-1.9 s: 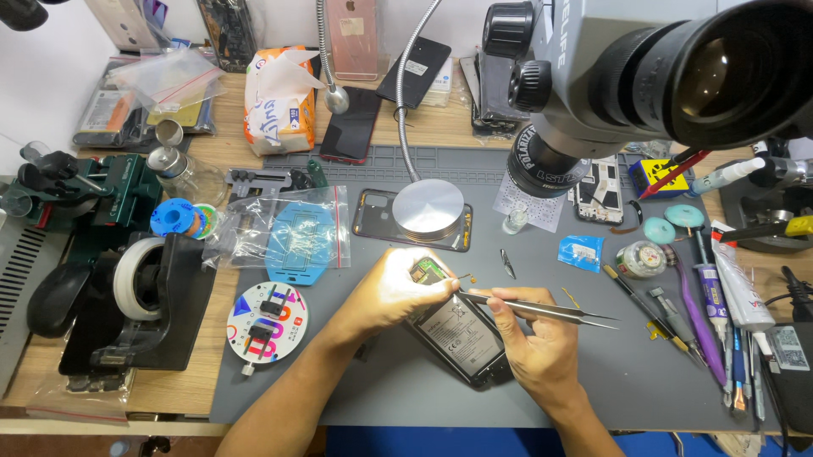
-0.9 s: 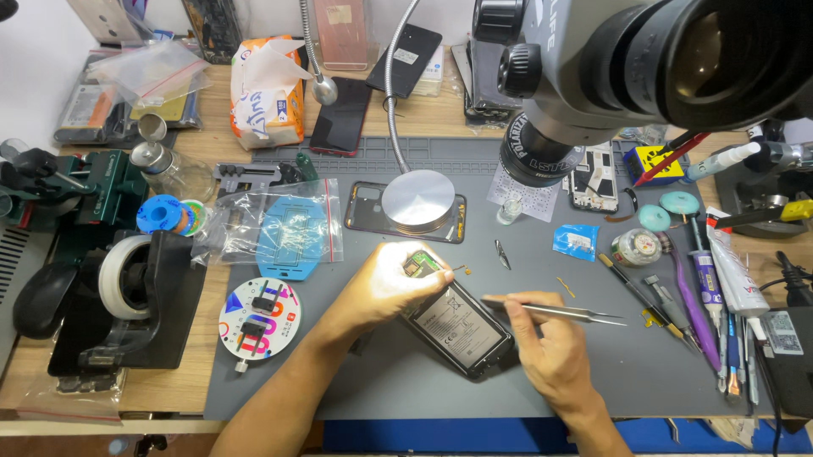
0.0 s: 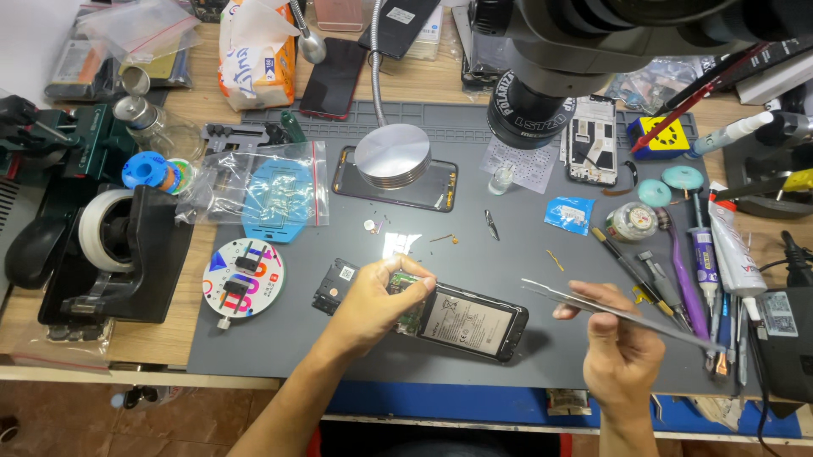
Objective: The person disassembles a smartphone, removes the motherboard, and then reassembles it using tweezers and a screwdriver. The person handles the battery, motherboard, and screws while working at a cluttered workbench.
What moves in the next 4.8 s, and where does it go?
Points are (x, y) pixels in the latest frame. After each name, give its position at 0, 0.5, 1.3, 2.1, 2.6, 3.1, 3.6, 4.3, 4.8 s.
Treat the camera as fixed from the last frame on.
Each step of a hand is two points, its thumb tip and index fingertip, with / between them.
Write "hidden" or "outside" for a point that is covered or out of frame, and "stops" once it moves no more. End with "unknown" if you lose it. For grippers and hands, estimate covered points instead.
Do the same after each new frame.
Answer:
opened smartphone with exposed battery: (457, 317) (451, 317) (451, 318) (452, 323) (445, 328) (449, 328) (454, 326) (478, 300) (523, 279)
metal tweezers: (622, 315) (525, 335) (528, 346) (531, 351) (529, 354) (533, 353) (544, 347) (635, 319) (586, 288)
left hand: (433, 280)/(430, 287) (430, 279)/(434, 282) (427, 280)/(433, 286) (429, 284)/(433, 286) (434, 291)/(438, 290) (455, 295)/(453, 305) (461, 296)/(453, 303) (474, 270)/(455, 280) (502, 244)/(502, 255)
right hand: (601, 316)/(575, 287) (501, 328)/(493, 315) (497, 329)/(490, 318) (499, 332)/(492, 321) (495, 335)/(487, 326) (500, 334)/(492, 325) (516, 337)/(507, 325) (619, 303)/(615, 269) (552, 265)/(553, 235)

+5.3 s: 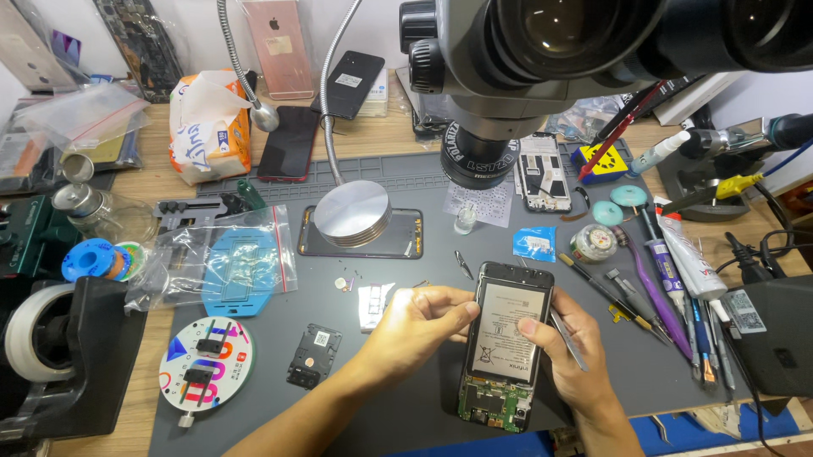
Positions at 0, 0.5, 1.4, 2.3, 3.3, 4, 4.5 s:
opened smartphone with exposed battery: (506, 347) (502, 349) (502, 349) (515, 341) (518, 335) (530, 331) (529, 330)
metal tweezers: (567, 336) (556, 341) (557, 340) (572, 340) (576, 338) (590, 334) (589, 334)
left hand: (476, 308)/(488, 307) (467, 305)/(485, 316) (472, 336)/(468, 318) (481, 329)/(494, 317) (483, 347)/(508, 317) (489, 346)/(515, 311) (491, 346)/(513, 322)
right hand: (524, 322)/(514, 288) (517, 323)/(508, 296) (516, 321)/(510, 299) (533, 316)/(529, 296) (539, 310)/(536, 293) (554, 306)/(547, 284) (555, 306)/(548, 286)

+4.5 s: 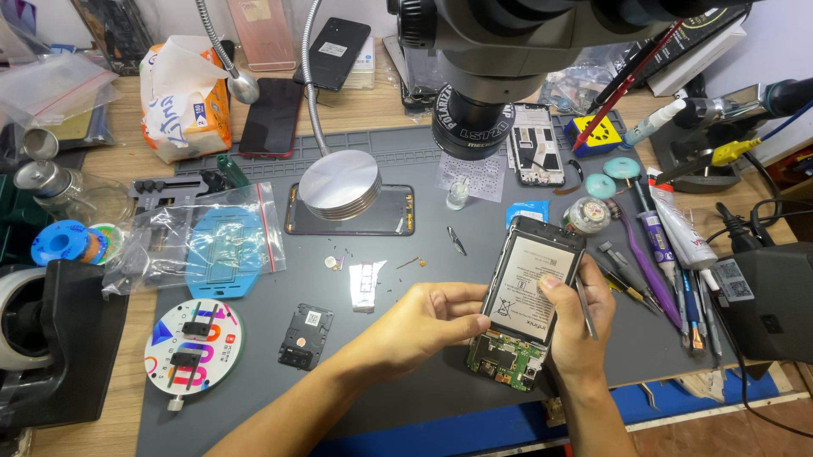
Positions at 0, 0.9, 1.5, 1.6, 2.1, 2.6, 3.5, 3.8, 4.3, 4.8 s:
opened smartphone with exposed battery: (525, 303) (527, 298) (487, 309) (486, 295) (476, 282) (477, 290) (471, 298) (473, 297) (448, 294) (471, 289)
metal tweezers: (584, 306) (585, 306) (592, 289) (601, 299) (557, 335) (556, 310) (619, 298) (622, 301) (577, 279) (576, 271)
left hand: (487, 321)/(508, 296) (487, 310)/(517, 288) (449, 275)/(467, 255) (410, 233)/(445, 225) (462, 279)/(461, 236) (468, 289)/(469, 230) (465, 284)/(471, 235) (458, 276)/(468, 245) (435, 268)/(449, 258) (454, 261)/(460, 249)
right hand: (551, 279)/(544, 259) (550, 277)/(547, 258) (554, 285)/(553, 262) (555, 290)/(553, 269) (536, 335)/(515, 312) (512, 295)/(510, 310) (599, 275)/(577, 260) (611, 285)/(581, 291) (545, 289)/(559, 269) (470, 341)/(500, 258)

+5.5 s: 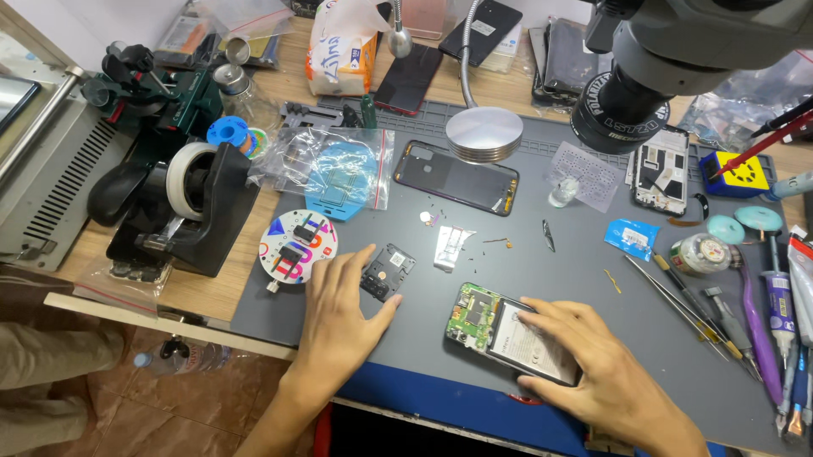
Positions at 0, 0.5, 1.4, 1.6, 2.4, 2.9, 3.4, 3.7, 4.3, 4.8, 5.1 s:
opened smartphone with exposed battery: (514, 336) (464, 327) (487, 331) stops
black plastic motherboard cover: (387, 272) (379, 263) (379, 285) (424, 324) (592, 306) (613, 296) (453, 319) stops
left hand: (396, 298)/(372, 247) (385, 285)/(363, 249) (384, 312)/(355, 274) (430, 351)/(396, 311) (411, 347)/(417, 263) (431, 356)/(439, 276) (424, 350)/(428, 271) (427, 348)/(431, 276) (429, 344)/(435, 302) (421, 338)/(437, 314) (419, 329)/(439, 314)
right hand: (525, 385)/(520, 314) (475, 372)/(471, 308) (480, 301)/(476, 259) (457, 363)/(463, 301) (587, 322)/(597, 274) (601, 333)/(625, 269) (452, 351)/(455, 284) (451, 352)/(453, 283) (449, 349)/(448, 297) (479, 321)/(471, 297) (479, 341)/(462, 324)

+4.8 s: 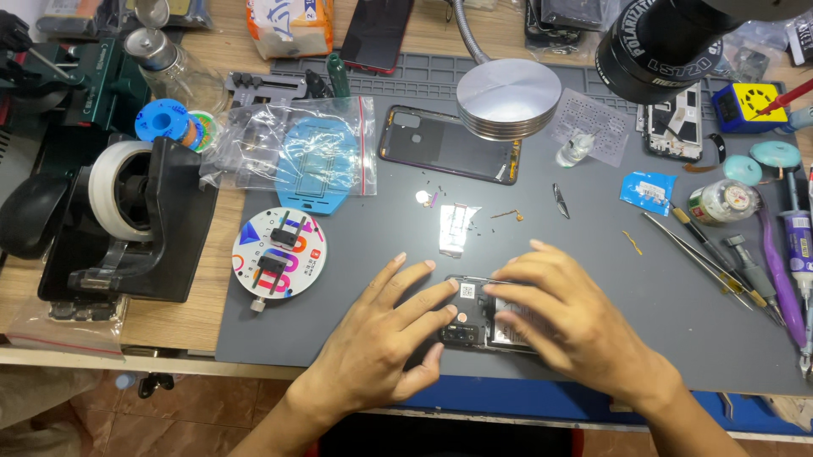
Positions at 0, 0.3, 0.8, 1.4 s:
right hand: (502, 315)/(490, 291) (504, 337)/(483, 320) (516, 316)/(482, 300) (690, 236)/(689, 219)

